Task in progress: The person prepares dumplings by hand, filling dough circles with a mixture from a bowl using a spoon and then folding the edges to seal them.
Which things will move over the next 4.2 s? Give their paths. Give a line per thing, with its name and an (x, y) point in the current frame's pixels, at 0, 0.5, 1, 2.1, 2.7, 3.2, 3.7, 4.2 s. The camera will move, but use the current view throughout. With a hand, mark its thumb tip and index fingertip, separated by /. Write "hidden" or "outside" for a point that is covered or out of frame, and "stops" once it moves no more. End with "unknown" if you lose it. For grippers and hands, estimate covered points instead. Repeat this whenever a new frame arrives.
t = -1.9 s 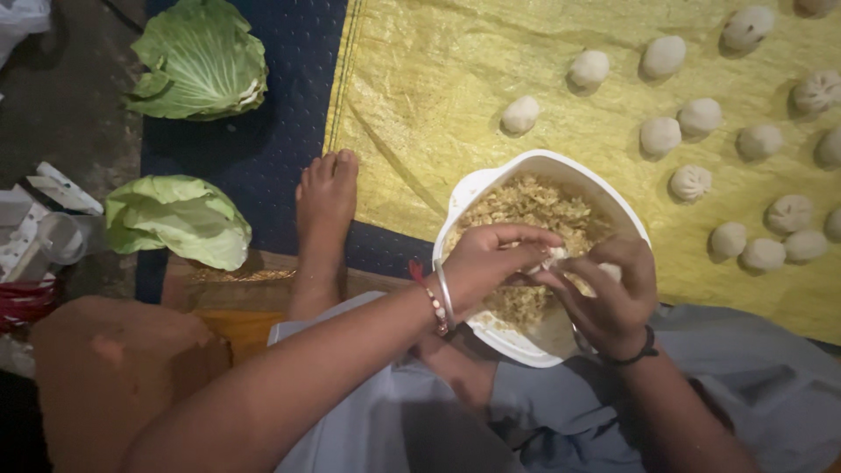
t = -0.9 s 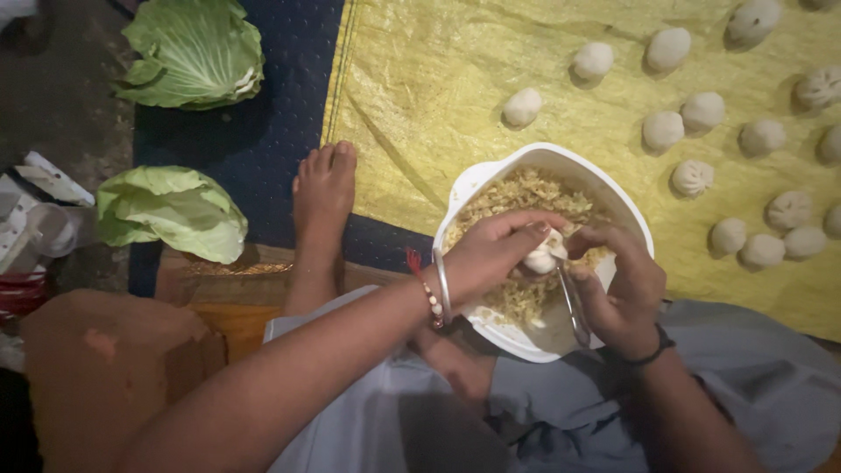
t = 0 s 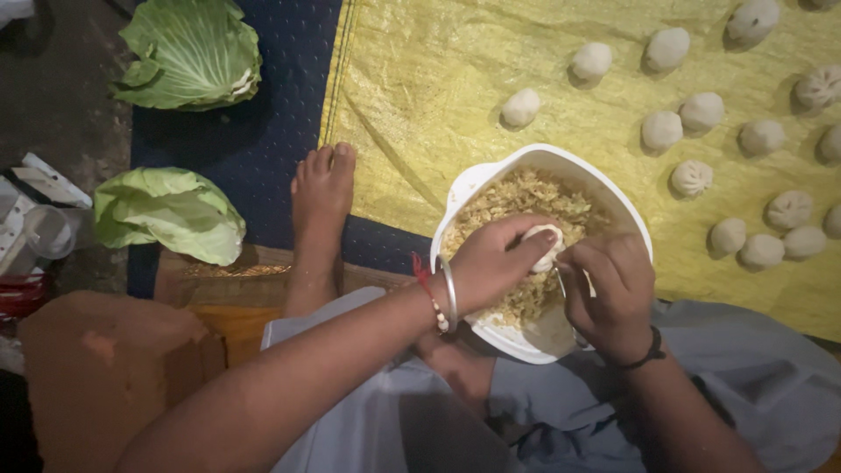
pleated white dumpling: (543, 248) (544, 259) (546, 255) (550, 269) (527, 255) (522, 241) (517, 239) (512, 236)
left hand: (551, 237)/(556, 227) (563, 250)/(571, 234) (550, 240)/(571, 232) (554, 236)/(575, 252) (537, 256)/(555, 244) (526, 236)/(545, 225) (520, 245)/(541, 224) (513, 233)/(533, 219)
right hand: (563, 260)/(568, 251) (564, 269)/(567, 255) (564, 272)/(560, 251) (578, 265)/(617, 223) (618, 254)/(638, 214) (623, 242)/(634, 206) (621, 233)/(636, 201) (625, 230)/(640, 201)

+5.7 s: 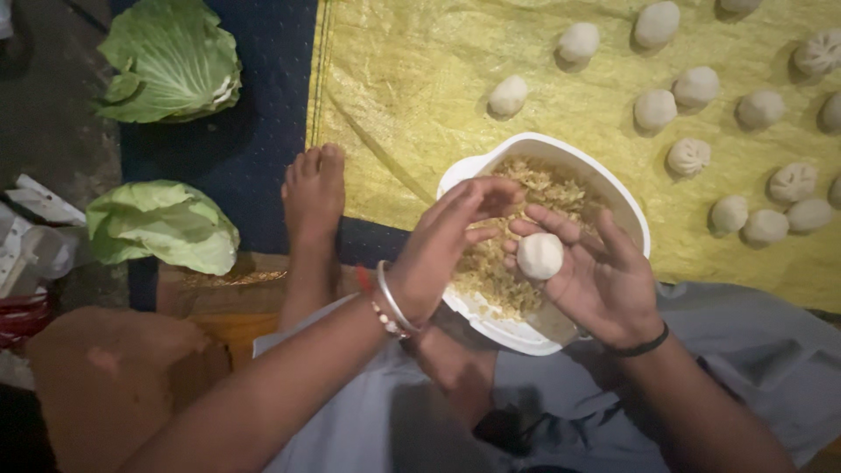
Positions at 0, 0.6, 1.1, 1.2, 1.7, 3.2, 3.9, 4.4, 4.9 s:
pleated white dumpling: (540, 256) (740, 196) outside outside outside outside outside outside hidden
metal spoon: (571, 281) (571, 281) (571, 281) (571, 281) (571, 281) (571, 281) (571, 281) (561, 258) (579, 236)
left hand: (471, 187)/(510, 187) (445, 196)/(471, 195) (455, 198)/(472, 196) (455, 201)/(472, 197) (471, 214)/(484, 206) (446, 207)/(448, 195) (450, 209)/(448, 199) (443, 210)/(440, 198) (441, 213)/(443, 196)
right hand: (606, 206)/(526, 213) outside outside outside outside (653, 174)/(658, 142) (658, 175)/(658, 148) (555, 289)/(580, 272) (619, 246)/(610, 238)

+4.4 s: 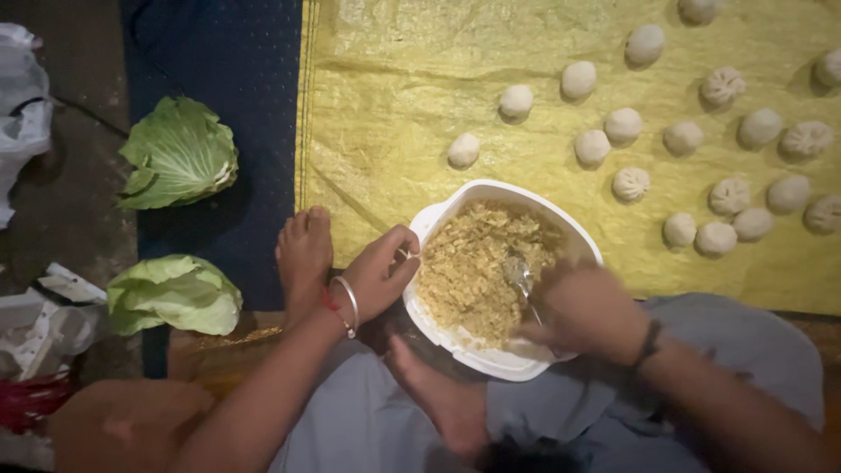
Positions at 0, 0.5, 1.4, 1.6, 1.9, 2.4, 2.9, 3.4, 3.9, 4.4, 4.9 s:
metal spoon: (528, 292) (538, 270) (602, 269) (578, 229) (529, 216) (506, 266) (542, 271) (538, 271) (553, 290) (520, 226) (568, 241)
right hand: (527, 322)/(548, 303) (574, 275)/(566, 269) (600, 241)/(606, 242) (606, 218)/(611, 221) (582, 223)/(571, 238) (545, 267)/(540, 290) (583, 280)/(568, 277) (579, 280)/(550, 265) (584, 292)/(560, 262) (576, 272)/(541, 238) (594, 309)/(586, 258)

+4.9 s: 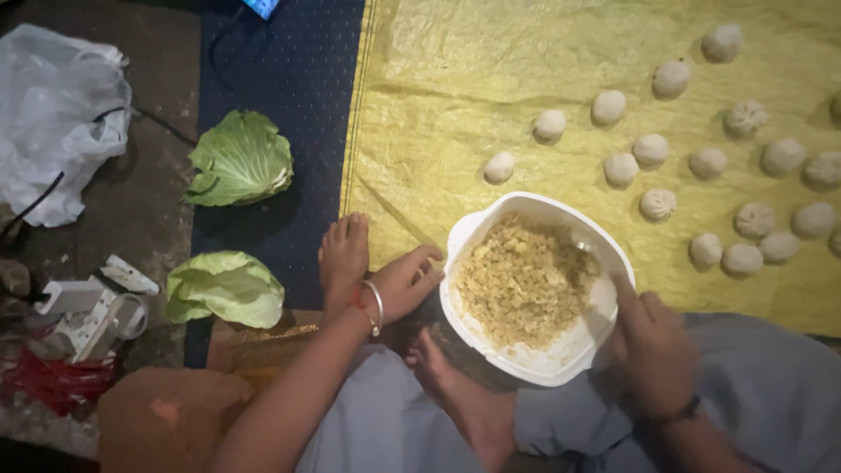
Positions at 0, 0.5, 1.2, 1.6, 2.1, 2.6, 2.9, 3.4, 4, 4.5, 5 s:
metal spoon: (591, 260) (584, 251) (590, 255) (600, 263) (592, 266) (585, 284) (575, 288) (561, 282) (565, 277) (563, 288) (551, 301)
left hand: (440, 276)/(439, 259) (441, 277)/(436, 268) (440, 277)/(436, 270) (439, 277)/(435, 272) (439, 278)/(435, 274) (438, 278)/(433, 275) (439, 279)/(432, 277) stops
right hand: (614, 326)/(608, 277) (608, 305)/(601, 275) (614, 295)/(607, 266) (618, 290)/(612, 268) (614, 293)/(609, 273) (617, 310)/(613, 298) (612, 314)/(606, 300) (595, 316)/(581, 291) (597, 302)/(588, 288) (597, 303)/(590, 293) (583, 315)/(574, 299)

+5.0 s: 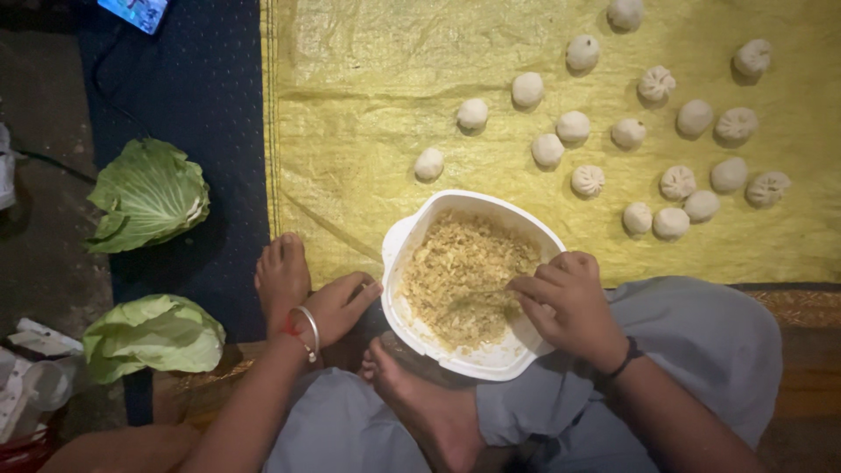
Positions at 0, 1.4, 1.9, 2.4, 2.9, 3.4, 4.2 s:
metal spoon: (493, 293) (530, 258) (523, 280) (532, 295) (501, 296) (486, 296) (506, 310)
right hand: (526, 302)/(514, 287) (566, 271)/(554, 257) (575, 272)/(564, 272) (572, 276)/(567, 274) (519, 312)/(514, 300) (510, 326)/(496, 305) (536, 315)/(533, 309)

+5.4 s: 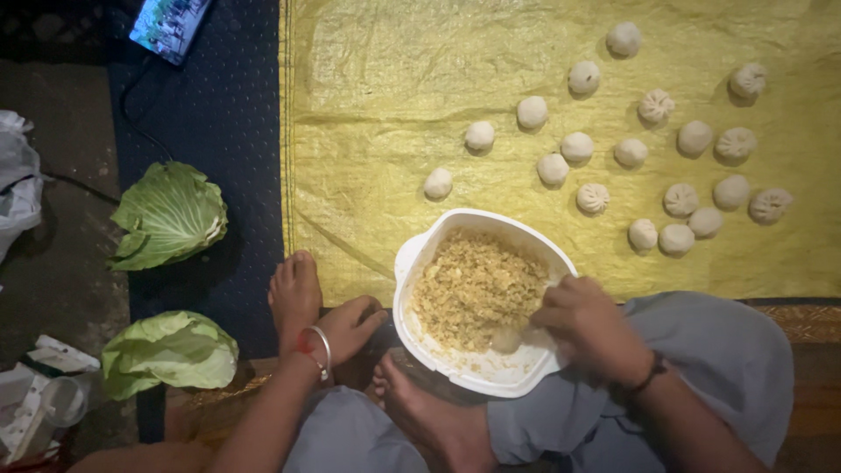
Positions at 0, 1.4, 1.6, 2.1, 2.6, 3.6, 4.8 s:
metal spoon: (522, 330) (495, 286) (503, 310) (536, 268) (501, 311) (501, 260) (481, 317)
right hand: (547, 331)/(535, 322) (539, 316)/(518, 291) (546, 323)/(529, 309) (555, 292)/(554, 282) (535, 318)/(528, 305) (533, 310)/(510, 272) (522, 328)/(494, 306)

